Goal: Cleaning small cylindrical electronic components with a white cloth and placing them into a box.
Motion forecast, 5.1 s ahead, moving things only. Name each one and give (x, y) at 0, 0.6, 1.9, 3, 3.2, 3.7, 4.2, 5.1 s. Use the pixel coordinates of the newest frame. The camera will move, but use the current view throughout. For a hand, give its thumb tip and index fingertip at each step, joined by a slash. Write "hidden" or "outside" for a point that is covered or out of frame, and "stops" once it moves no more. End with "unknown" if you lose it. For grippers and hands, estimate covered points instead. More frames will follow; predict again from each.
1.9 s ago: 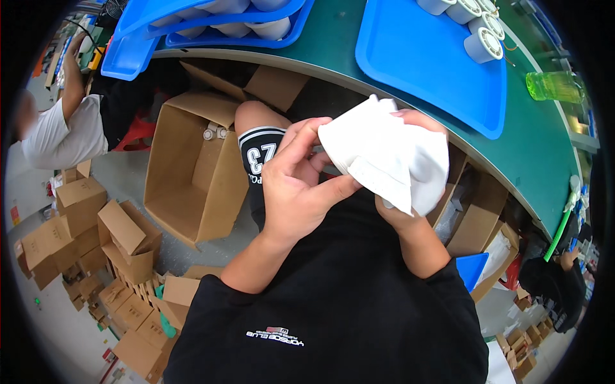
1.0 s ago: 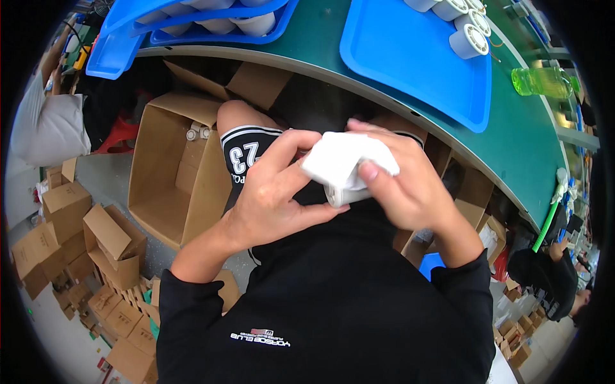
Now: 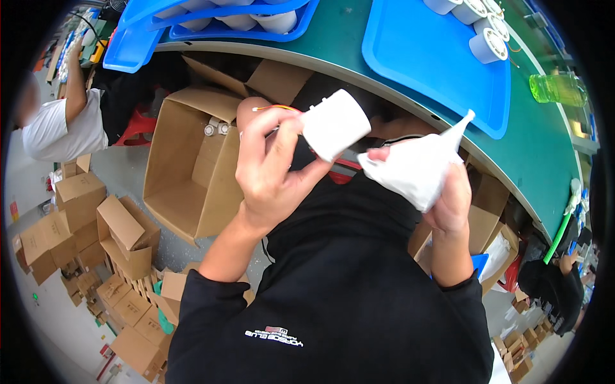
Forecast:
white cloth: (421, 167) (426, 159) (435, 150) (421, 160) (421, 162) (423, 173) (425, 174) (421, 168)
white cylindrical component with wire: (335, 125) (355, 160) (355, 156) (341, 162) (339, 162) (341, 161) (343, 168) (333, 106)
left hand: (325, 145)/(301, 113) (317, 162)/(327, 159) (319, 163)/(332, 161) (311, 173)/(319, 168) (313, 172)/(315, 167) (322, 173)/(313, 164) (317, 176)/(323, 175) (292, 117)/(329, 102)
right hand: (439, 157)/(403, 136) (434, 164)/(419, 132) (453, 139)/(453, 123) (427, 171)/(429, 143) (427, 170)/(430, 143) (424, 177)/(431, 153) (421, 178)/(430, 155) (427, 165)/(437, 147)

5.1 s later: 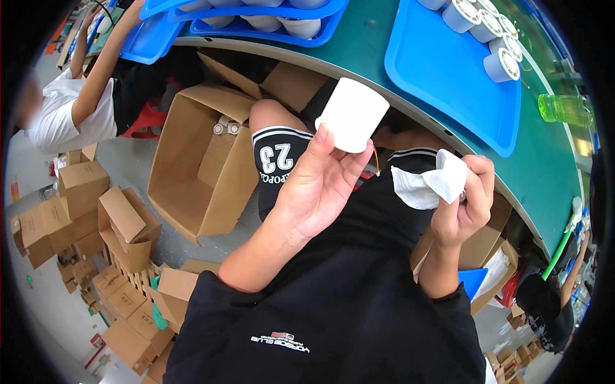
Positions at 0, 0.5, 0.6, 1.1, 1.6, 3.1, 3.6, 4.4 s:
white cloth: (432, 181) (377, 171) (370, 171) (429, 121) (417, 170) (423, 196) (447, 171) (471, 195)
white cylindrical component with wire: (353, 115) (373, 124) (373, 125) (374, 140) (372, 130) (417, 152) (412, 132) (468, 39)
left hand: (313, 123)/(348, 111) (344, 143)/(364, 124) (345, 149)/(364, 129) (353, 151)/(369, 133) (339, 135)/(371, 130) (400, 179)/(400, 147) (379, 133)/(397, 115) (461, 51)/(463, 30)
right hand: (439, 179)/(449, 162) (385, 183)/(387, 159) (376, 184)/(376, 153) (429, 143)/(435, 115) (413, 188)/(421, 159) (407, 203)/(413, 172) (438, 178)/(452, 157) (475, 204)/(493, 181)

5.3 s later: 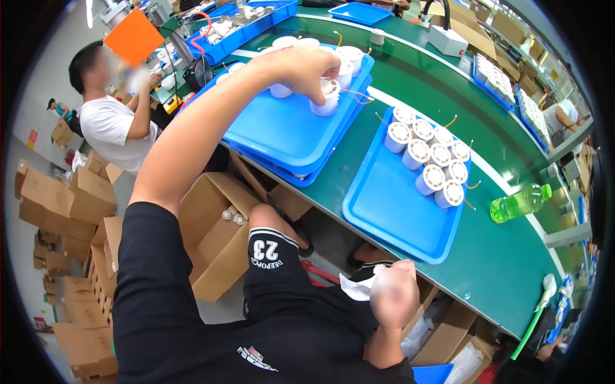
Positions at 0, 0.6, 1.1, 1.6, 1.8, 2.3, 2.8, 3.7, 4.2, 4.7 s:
white cloth: (359, 285) (323, 233) (332, 281) (345, 253) (342, 245) (349, 238) (357, 238) (334, 250) (346, 235) (373, 218)
white cylindrical component with wire: (326, 97) (317, 218) (319, 289) (318, 257) (321, 252) (323, 247) (328, 247) (317, 255) (317, 253) (318, 247)
left hand: (320, 97)/(330, 76) (304, 236)/(313, 190) (306, 292)/(320, 277) (321, 272)/(307, 244) (324, 265)/(308, 242) (322, 263)/(308, 239) (323, 263)/(310, 234) (319, 277)/(310, 236) (308, 268)/(321, 238) (301, 260)/(319, 242)
right hand: (377, 286)/(380, 267) (324, 238)/(334, 225) (330, 267)/(324, 272) (363, 255)/(332, 227) (336, 264)/(331, 228) (331, 250)/(342, 222) (363, 244)/(342, 225) (312, 267)/(320, 228) (341, 241)/(330, 212) (416, 212)/(383, 190)

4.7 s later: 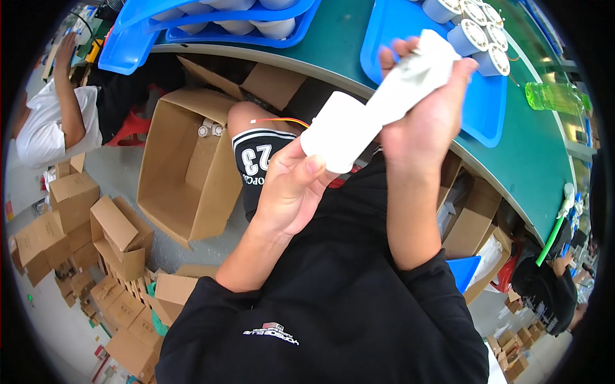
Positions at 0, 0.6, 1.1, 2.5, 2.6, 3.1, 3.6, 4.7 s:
white cloth: (413, 77) (375, 164) (374, 160) (349, 176) (354, 169) (350, 164) (345, 172) (326, 194)
white cylindrical component with wire: (336, 132) (346, 131) (340, 126) (333, 133) (335, 129) (328, 128) (325, 132) (320, 136)
left hand: (318, 161)/(334, 124) (348, 166)/(334, 123) (338, 158)/(327, 121) (340, 172)/(309, 121) (342, 173)/(308, 120) (335, 173)/(299, 120) (334, 177)/(298, 126) (300, 168)/(312, 137)
right hand: (479, 72)/(424, 36) (371, 160)/(366, 139) (372, 157)/(370, 134) (349, 177)/(348, 143) (348, 174)/(347, 141) (339, 174)/(346, 138) (332, 182)/(340, 146) (322, 199)/(319, 171)

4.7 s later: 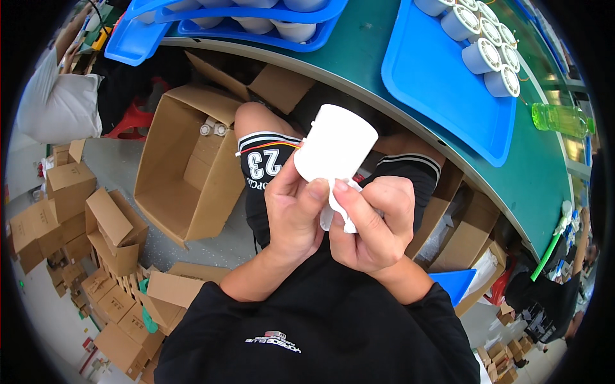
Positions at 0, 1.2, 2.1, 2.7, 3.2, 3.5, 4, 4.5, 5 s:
white cloth: (339, 206) (361, 180) (380, 183) (399, 204) (398, 200) (410, 165) (439, 166) (397, 188) (342, 196)
white cylindrical component with wire: (335, 146) (335, 150) (350, 149) (360, 154) (363, 162) (361, 165) (363, 162) (362, 174) (366, 165)
left hand: (316, 179)/(326, 146) (293, 161)/(334, 142) (292, 149)/(349, 139) (359, 186)/(341, 141) (367, 202)/(337, 145) (361, 199)/(338, 149) (360, 199)/(344, 147) (363, 207)/(350, 159) (353, 194)/(344, 156)
right hand: (333, 210)/(336, 183) (358, 188)/(365, 155) (386, 172)/(370, 148) (411, 210)/(391, 179) (388, 219)/(391, 172) (410, 175)/(414, 136) (463, 171)/(444, 132) (404, 206)/(414, 155) (361, 202)/(360, 190)

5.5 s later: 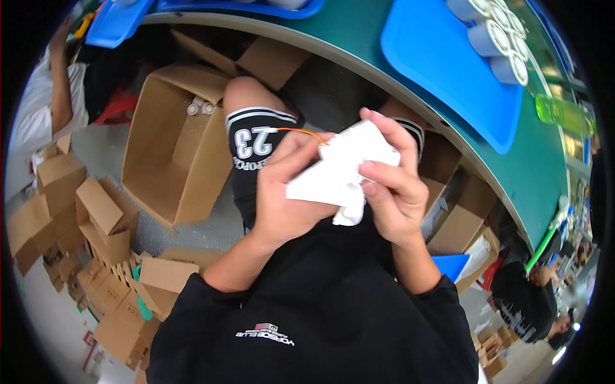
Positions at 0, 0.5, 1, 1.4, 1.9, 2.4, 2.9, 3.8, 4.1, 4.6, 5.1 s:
white cloth: (333, 182) (339, 200) (329, 206) (329, 199) (346, 203) (392, 166) (392, 170) (408, 142) (399, 156) (403, 169) (358, 179)
white cylindrical component with wire: (363, 149) (339, 167) (319, 182) (316, 180) (319, 195) (296, 145) (311, 134) (328, 133) (331, 140) (334, 146) (332, 146)
left hand: (348, 191)/(337, 138) (324, 218)/(332, 183) (305, 217)/(316, 176) (306, 214)/(315, 172) (302, 213)/(315, 168) (285, 174)/(282, 127) (298, 164)/(296, 120) (304, 154)/(314, 124) (327, 178)/(307, 127) (341, 189)/(299, 129) (332, 189)/(297, 136)
right hand: (357, 188)/(359, 167) (349, 213)/(341, 170) (347, 216)/(324, 171) (342, 210)/(324, 169) (358, 204)/(330, 166) (402, 171)/(389, 145) (411, 172)/(396, 150) (395, 151)/(413, 127) (390, 166)/(405, 143) (385, 177)/(416, 163) (340, 205)/(343, 182)

